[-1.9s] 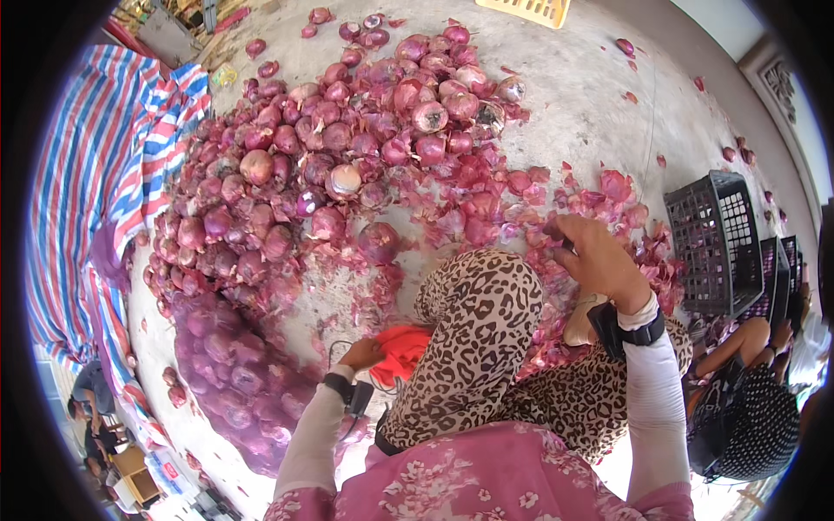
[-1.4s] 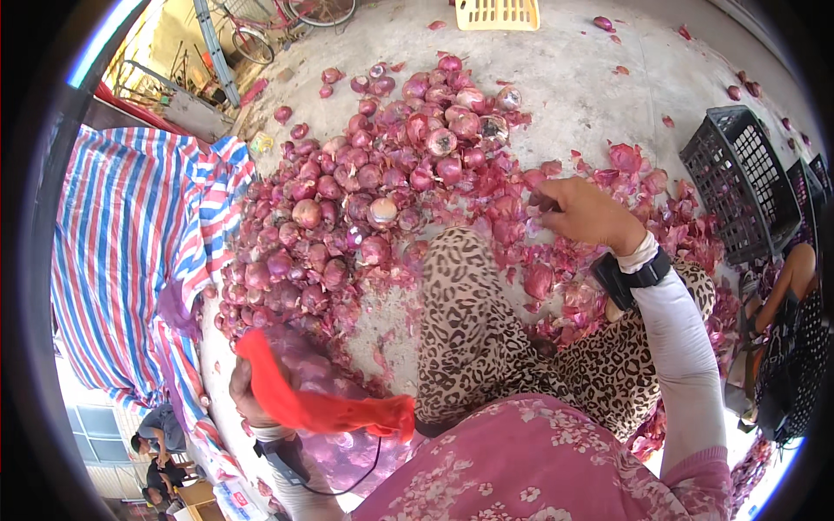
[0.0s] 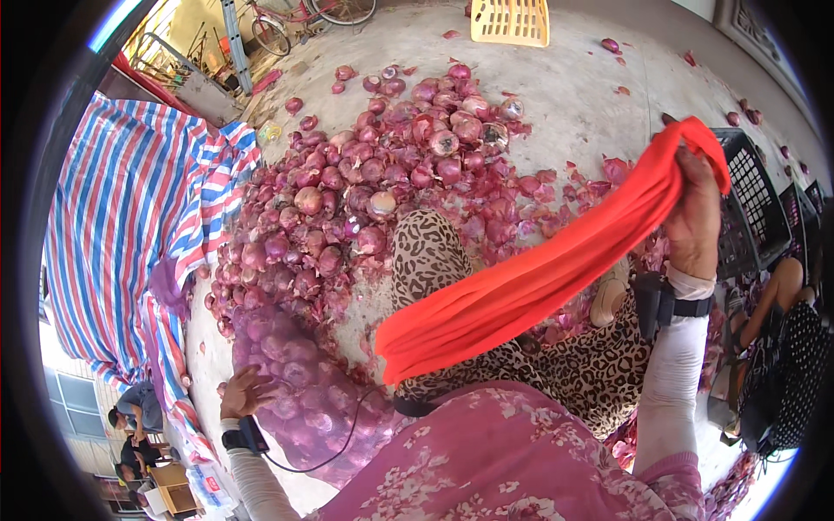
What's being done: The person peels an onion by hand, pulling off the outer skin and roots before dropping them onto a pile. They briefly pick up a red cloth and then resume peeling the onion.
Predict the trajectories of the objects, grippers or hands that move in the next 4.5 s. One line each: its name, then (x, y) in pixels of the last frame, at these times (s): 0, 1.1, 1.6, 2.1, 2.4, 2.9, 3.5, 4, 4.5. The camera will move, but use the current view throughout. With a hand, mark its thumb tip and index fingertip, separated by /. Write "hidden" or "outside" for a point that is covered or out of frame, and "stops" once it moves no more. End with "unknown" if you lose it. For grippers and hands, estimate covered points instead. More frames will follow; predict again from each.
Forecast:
red cloth: (547, 276) (442, 353) (464, 334) stops
large red onion: (410, 248) (410, 248) (410, 248) (406, 250) (412, 253) (433, 198) (500, 109) (565, 110) (557, 113)
left hand: (252, 373)/(258, 366) (301, 264)/(308, 256) (414, 263)/(397, 249) (415, 252)/(389, 254) (408, 253)/(395, 259) (410, 206)/(435, 205) (429, 117)/(475, 121) (482, 111)/(537, 130) (495, 127)/(506, 118)
right hand: (677, 147)/(668, 127) (512, 346)/(502, 334) (515, 209)/(505, 196) (517, 218)/(509, 201) (513, 214)/(510, 197) (520, 207)/(511, 178) (501, 187)/(518, 101) (550, 167)/(570, 97) (533, 181)/(566, 108)

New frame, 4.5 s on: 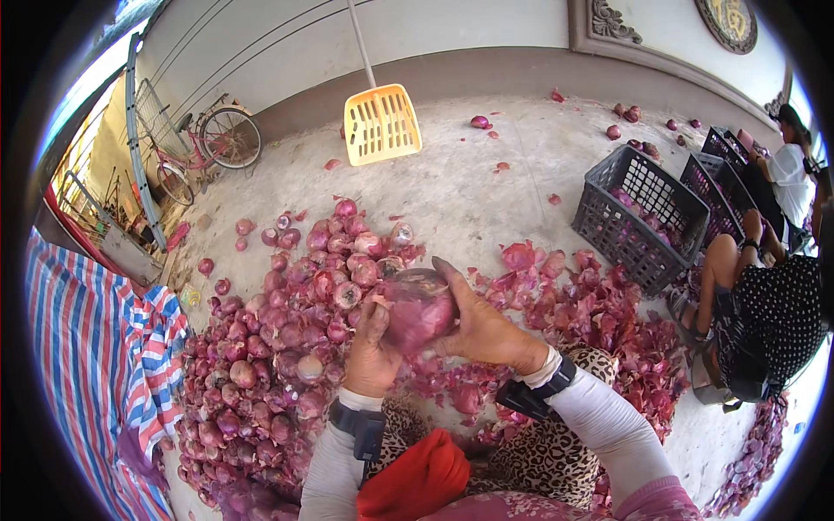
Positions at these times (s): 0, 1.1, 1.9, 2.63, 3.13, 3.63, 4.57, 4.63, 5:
large red onion: (416, 309) (425, 294) (435, 291) (451, 276) (450, 281) (449, 280) (440, 286) (444, 285) (456, 271)
left hand: (374, 309)/(385, 286) (445, 324)/(407, 271) (440, 325)/(411, 276) (421, 307)/(428, 299) (433, 314)/(435, 295) (438, 313)/(440, 290) (438, 325)/(431, 293) (440, 325)/(433, 294) (442, 336)/(443, 305)
right hand: (425, 351)/(436, 261) (451, 279)/(444, 254) (473, 250)/(438, 259) (499, 236)/(451, 245) (496, 241)/(450, 250) (491, 243)/(456, 249) (447, 286)/(461, 246) (451, 272)/(464, 250) (487, 237)/(459, 243)

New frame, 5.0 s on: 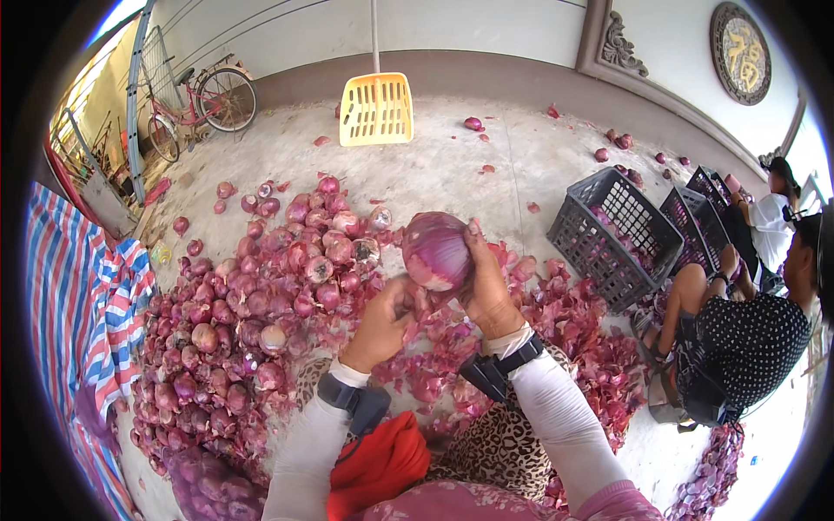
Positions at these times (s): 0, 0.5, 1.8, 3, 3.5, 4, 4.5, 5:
large red onion: (438, 251) (443, 246) (430, 265) (429, 266) (447, 250) (432, 258) (440, 257) (424, 269)
left hand: (414, 315)/(420, 285) (399, 284)/(401, 280) (404, 297)/(413, 277) (405, 290)/(403, 291) (388, 287)/(392, 276) (414, 286)/(411, 286) (395, 276)/(400, 291) (402, 280)/(395, 288)
right hand: (472, 224)/(443, 227) (482, 222)/(444, 222) (458, 234)/(435, 238) (452, 238)/(448, 235) (488, 220)/(440, 225) (473, 226)/(432, 233) (481, 224)/(428, 231) (465, 230)/(420, 244)

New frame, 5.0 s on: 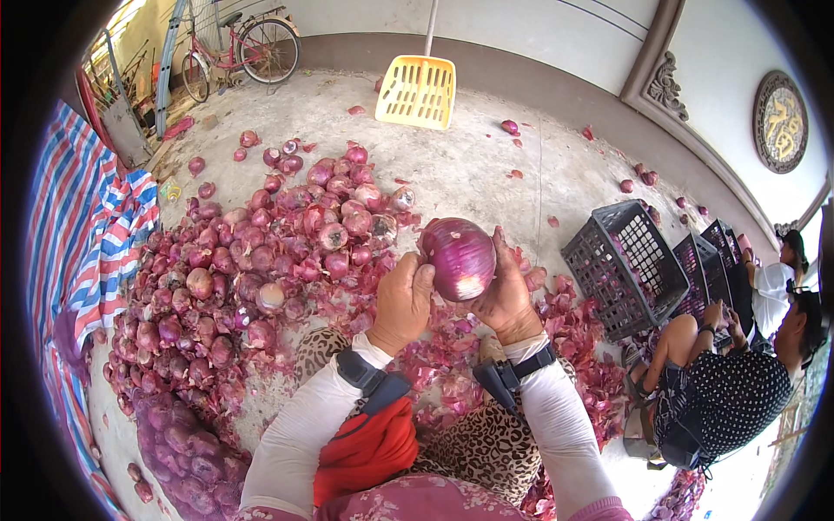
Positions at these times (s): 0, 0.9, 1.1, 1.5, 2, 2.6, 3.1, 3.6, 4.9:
large red onion: (457, 258) (468, 257) (467, 256) (479, 251) (452, 278) (453, 276) (448, 275) (458, 271) (466, 264)
left hand: (436, 265)/(425, 271) (442, 267)/(433, 275) (442, 270)/(437, 277) (426, 259)/(429, 262) (439, 264)/(436, 251) (411, 249)/(423, 249) (404, 257)/(410, 262) (428, 259)/(427, 260) (422, 256)/(424, 270)
right hand: (505, 229)/(456, 233) (506, 234)/(462, 231) (507, 233)/(463, 230) (521, 229)/(475, 223) (475, 249)/(462, 249) (495, 240)/(460, 240) (481, 244)/(449, 248) (488, 241)/(463, 236) (502, 241)/(459, 234)

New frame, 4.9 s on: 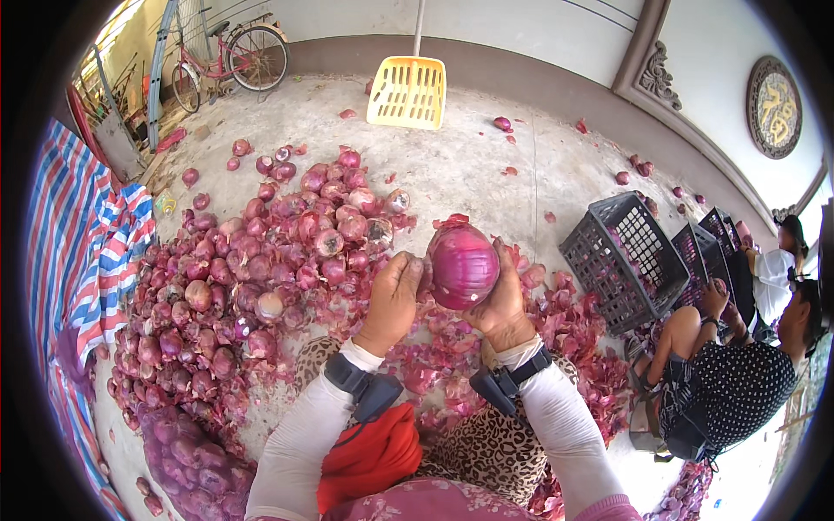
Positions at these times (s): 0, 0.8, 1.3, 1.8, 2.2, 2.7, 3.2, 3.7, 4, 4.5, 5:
large red onion: (463, 266) (459, 268) (467, 258) (466, 264) (460, 273) (456, 282) (454, 288) (471, 273) (468, 270) (461, 271) (436, 266)
left hand: (417, 259)/(420, 273) (424, 263)/(417, 278) (406, 254)/(408, 271) (413, 252)/(419, 249) (410, 254)/(426, 267) (406, 249)/(418, 264) (423, 264)/(424, 264) (443, 301)/(433, 287) (443, 304)/(433, 286) (418, 299)/(431, 275) (420, 267)/(429, 249)
right hand: (499, 241)/(454, 236) (494, 242)/(449, 241) (504, 238)/(456, 228) (502, 235)/(462, 230) (492, 237)/(455, 237) (484, 240)/(456, 241) (474, 253)/(461, 248) (507, 230)/(471, 231) (503, 230)/(475, 231) (497, 232)/(472, 237) (452, 287)/(457, 240)

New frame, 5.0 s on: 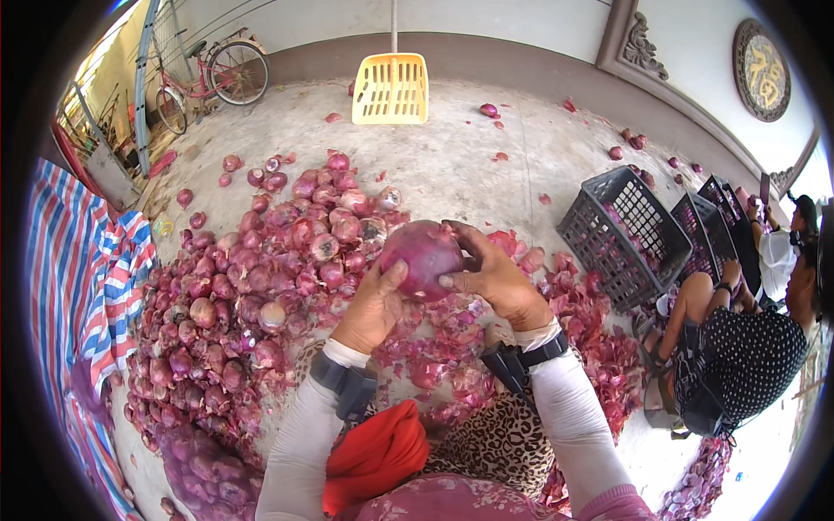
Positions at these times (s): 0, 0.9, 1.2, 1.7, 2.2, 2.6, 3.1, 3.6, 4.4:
large red onion: (422, 260) (402, 257) (412, 264) (408, 264) (409, 274) (423, 280) (422, 286) stops
left hand: (403, 264)/(415, 244) (351, 248)/(389, 232) (371, 257)/(404, 240) (372, 260)/(393, 241) (355, 255)/(392, 242) (385, 262)/(415, 248) (384, 263)/(414, 256) (366, 254)/(405, 246) (380, 271)/(400, 252)
right hand: (439, 281)/(442, 232) (434, 280)/(440, 233) (437, 288)/(440, 249) (449, 267)/(451, 254) (456, 269)/(458, 233) (445, 307)/(439, 279) (440, 300)/(445, 291) (450, 261)/(457, 255) (453, 285)/(458, 253)

